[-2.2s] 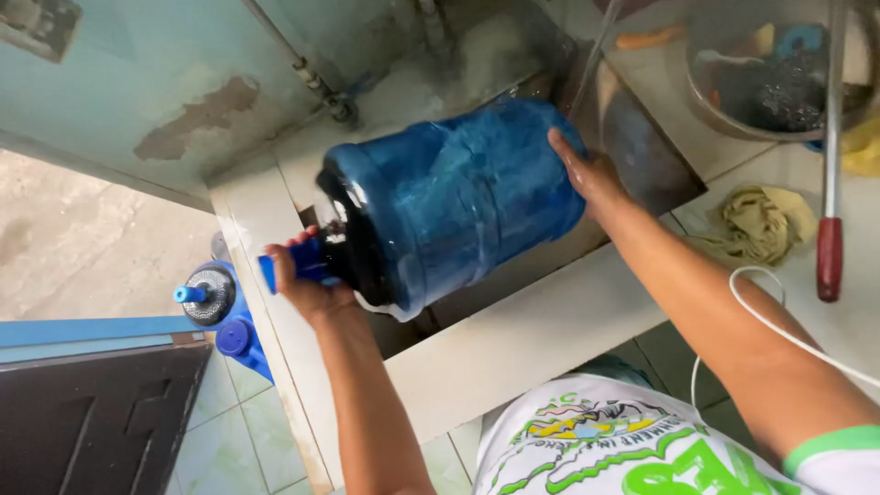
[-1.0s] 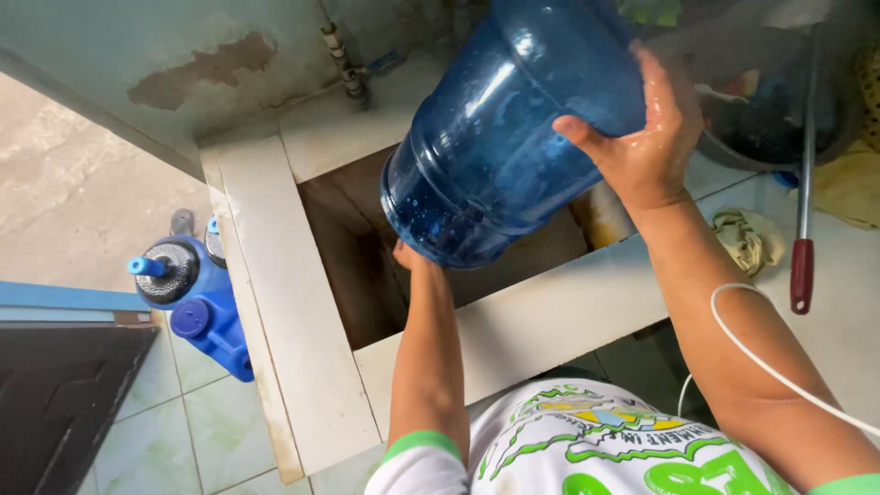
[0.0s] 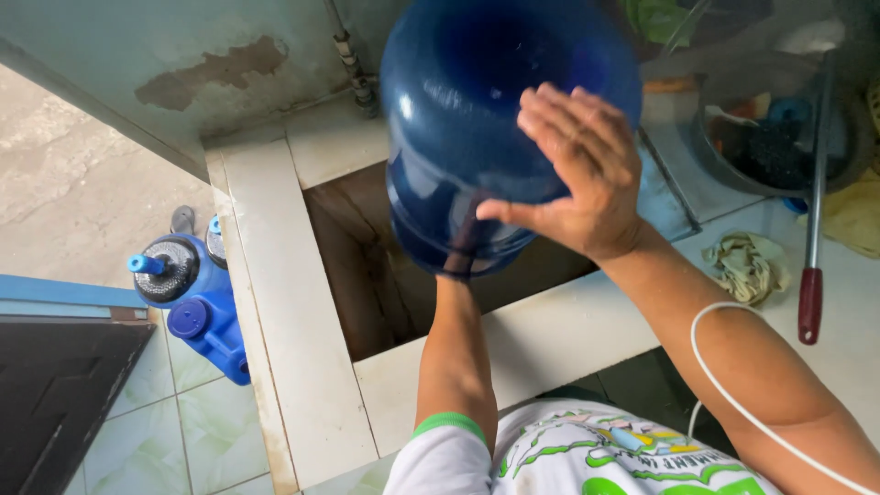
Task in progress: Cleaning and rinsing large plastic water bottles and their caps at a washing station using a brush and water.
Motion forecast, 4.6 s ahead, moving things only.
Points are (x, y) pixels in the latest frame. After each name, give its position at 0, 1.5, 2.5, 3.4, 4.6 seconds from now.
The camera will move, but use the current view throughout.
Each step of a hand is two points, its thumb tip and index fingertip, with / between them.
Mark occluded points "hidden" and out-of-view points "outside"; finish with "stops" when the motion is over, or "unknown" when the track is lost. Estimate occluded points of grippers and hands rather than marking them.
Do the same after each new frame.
large blue plastic water bottle: (492, 131) (539, 180) (562, 203) stops
left hand: (477, 200)/(473, 193) (477, 153)/(455, 147) (577, 137)/(589, 155) (581, 140)/(587, 159) (582, 143)/(587, 158)
right hand: (480, 212)/(521, 120) (620, 180)/(625, 191) (602, 201)/(608, 208) stops

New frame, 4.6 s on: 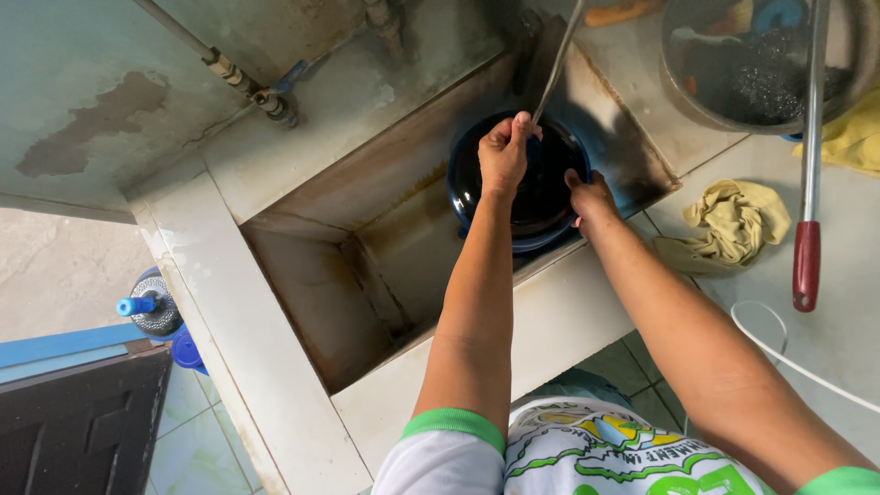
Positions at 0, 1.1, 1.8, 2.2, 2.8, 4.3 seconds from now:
large blue plastic water bottle: (523, 183) (522, 180) (522, 177) (485, 158) (404, 222) (443, 104)
left hand: (525, 114)/(536, 128) (524, 110)/(535, 128) (532, 118)/(534, 127) (394, 160)/(370, 150) (171, 334)/(192, 305) (431, 190)/(396, 170)
right hand: (567, 169)/(583, 171) (567, 167)/(581, 169) (568, 167)/(588, 167) (586, 135)/(601, 96) (553, 129)/(573, 106) (407, 212)/(432, 86)

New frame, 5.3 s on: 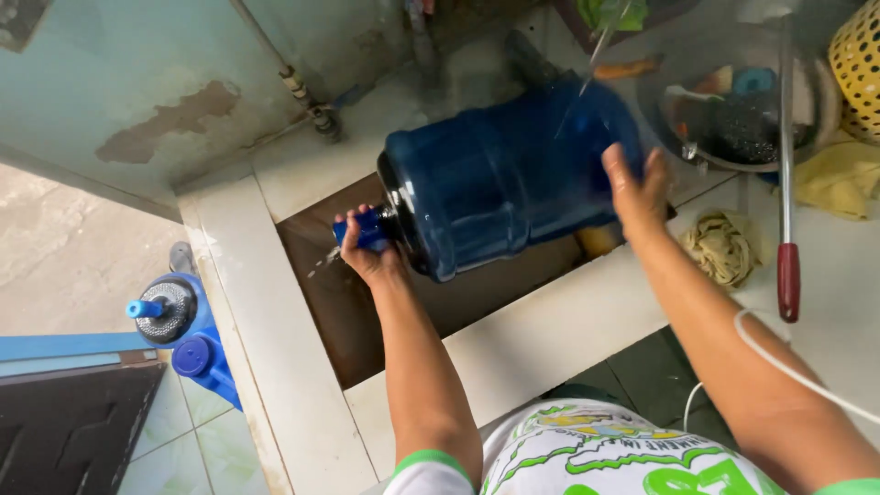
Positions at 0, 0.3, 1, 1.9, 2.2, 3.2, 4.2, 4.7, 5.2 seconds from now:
large blue plastic water bottle: (502, 179) (502, 167) (548, 211) (548, 211) (548, 211) (549, 210) (549, 207) (501, 174) (426, 202)
left hand: (354, 222)/(346, 216) (472, 144)/(443, 128) (584, 183)/(563, 160) (578, 186)/(554, 166) (581, 186)/(556, 168) (581, 186)/(557, 168) (583, 184)/(560, 167) (285, 224)/(295, 202) (189, 317)/(215, 281)
right hand: (613, 151)/(654, 146) (577, 170)/(573, 174) (594, 195)/(591, 202) (584, 205)/(603, 204) (584, 205)/(603, 206) (584, 202)/(603, 204) (584, 201)/(605, 202) (640, 177)/(621, 147) (575, 144)/(564, 135)

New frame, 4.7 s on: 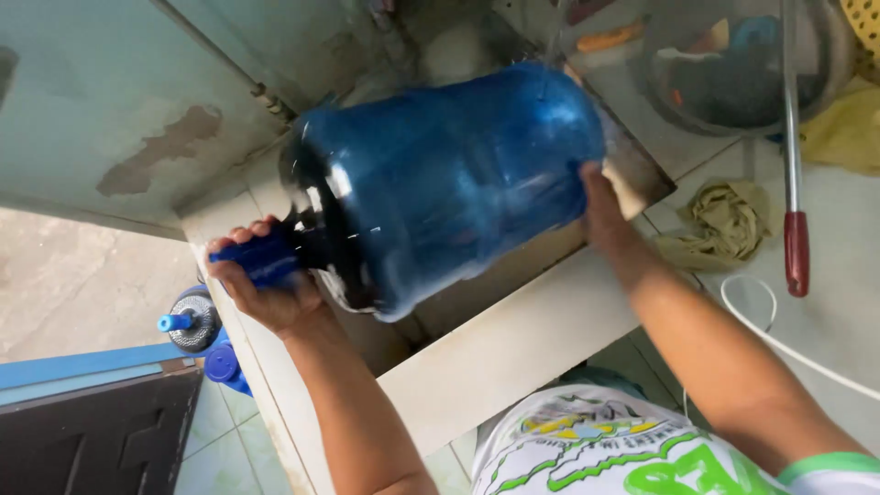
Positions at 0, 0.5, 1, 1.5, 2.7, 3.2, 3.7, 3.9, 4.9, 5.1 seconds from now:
large blue plastic water bottle: (433, 190) (363, 226) (424, 219) (533, 161) (539, 181) (473, 196) (457, 181) (459, 179) (459, 205) (464, 214)
left hand: (212, 273)/(226, 248) (140, 366)/(166, 328) (238, 300)/(259, 289) (422, 219)/(453, 216) (471, 224)/(481, 229) (419, 175)/(410, 168) (411, 188)/(383, 174) (414, 188)/(384, 174) (428, 204)/(403, 183) (434, 208)/(410, 185)
right hand: (586, 172)/(573, 138) (512, 146)/(512, 133) (536, 134)/(544, 138) (562, 165)/(607, 117) (524, 204)/(558, 152) (465, 262)/(457, 209) (472, 258)/(459, 216) (481, 247)/(461, 216) (459, 274)/(459, 213) (472, 292)/(453, 237)

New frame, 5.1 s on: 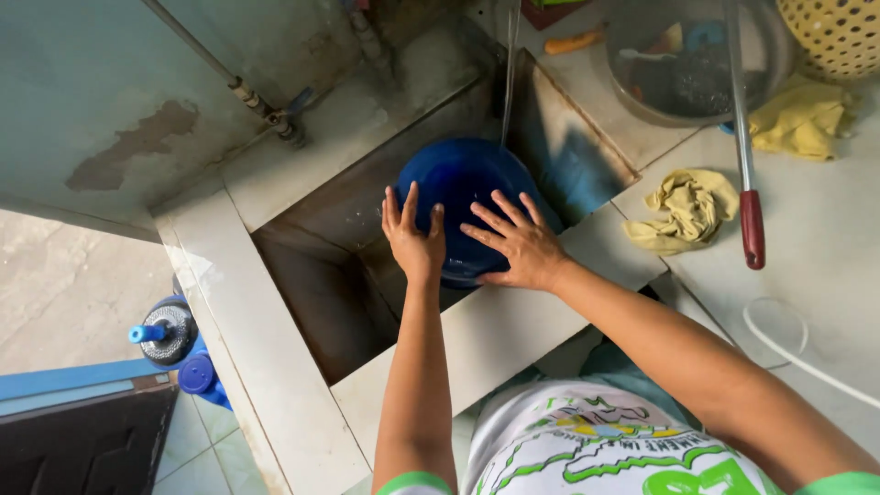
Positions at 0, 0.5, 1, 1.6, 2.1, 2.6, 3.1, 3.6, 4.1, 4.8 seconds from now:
large blue plastic water bottle: (467, 209) (457, 209) (453, 218) (480, 194) (475, 195) (472, 202) (485, 191) (455, 212) (447, 177) (427, 185)
left hand: (437, 205)/(411, 182) (430, 209)/(416, 192) (424, 215)/(408, 197) (438, 220)/(417, 197) (433, 220)/(407, 202) (432, 220)/(403, 203) (428, 220)/(404, 207) (409, 220)/(382, 209) (321, 233)/(362, 196) (316, 247)/(333, 222)
right hand: (479, 287)/(458, 232) (460, 284)/(436, 237) (454, 285)/(427, 222) (470, 249)/(455, 193) (449, 266)/(449, 185) (457, 267)/(440, 196) (453, 246)/(454, 174) (478, 262)/(454, 206) (546, 100)/(513, 117) (544, 109)/(506, 68)

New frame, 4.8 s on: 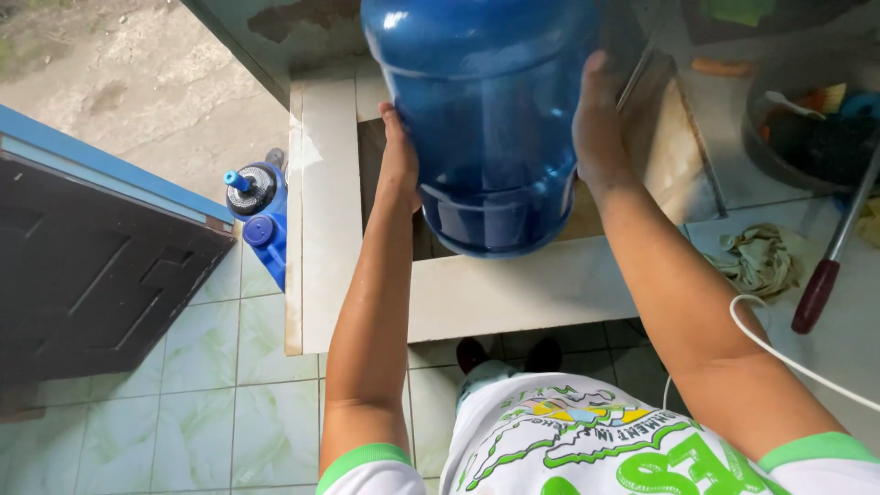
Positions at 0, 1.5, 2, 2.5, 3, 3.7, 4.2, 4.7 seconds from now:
large blue plastic water bottle: (488, 110) (671, 265) outside outside outside stops
white and green toothbrush: (795, 107) (795, 107) (795, 107) (795, 107) (795, 107) (755, 173) (790, 166) (775, 156)
orange and yellow sponge: (825, 99) (825, 99) (825, 99) (825, 99) (825, 99) (764, 162) (777, 176) (776, 194)
left hand: (383, 103)/(401, 112) (597, 168)/(637, 176) (807, 415)/outside outside (729, 209)/(743, 186) (739, 116)/(754, 113) (737, 150)/(752, 138) (770, 104)/(748, 97)
right hand: (606, 69)/(596, 48) (765, 360)/(838, 310) outside outside (762, 254)/(789, 243) (740, 194)/(745, 194) (782, 194)/(789, 199) (783, 194)/(793, 196)

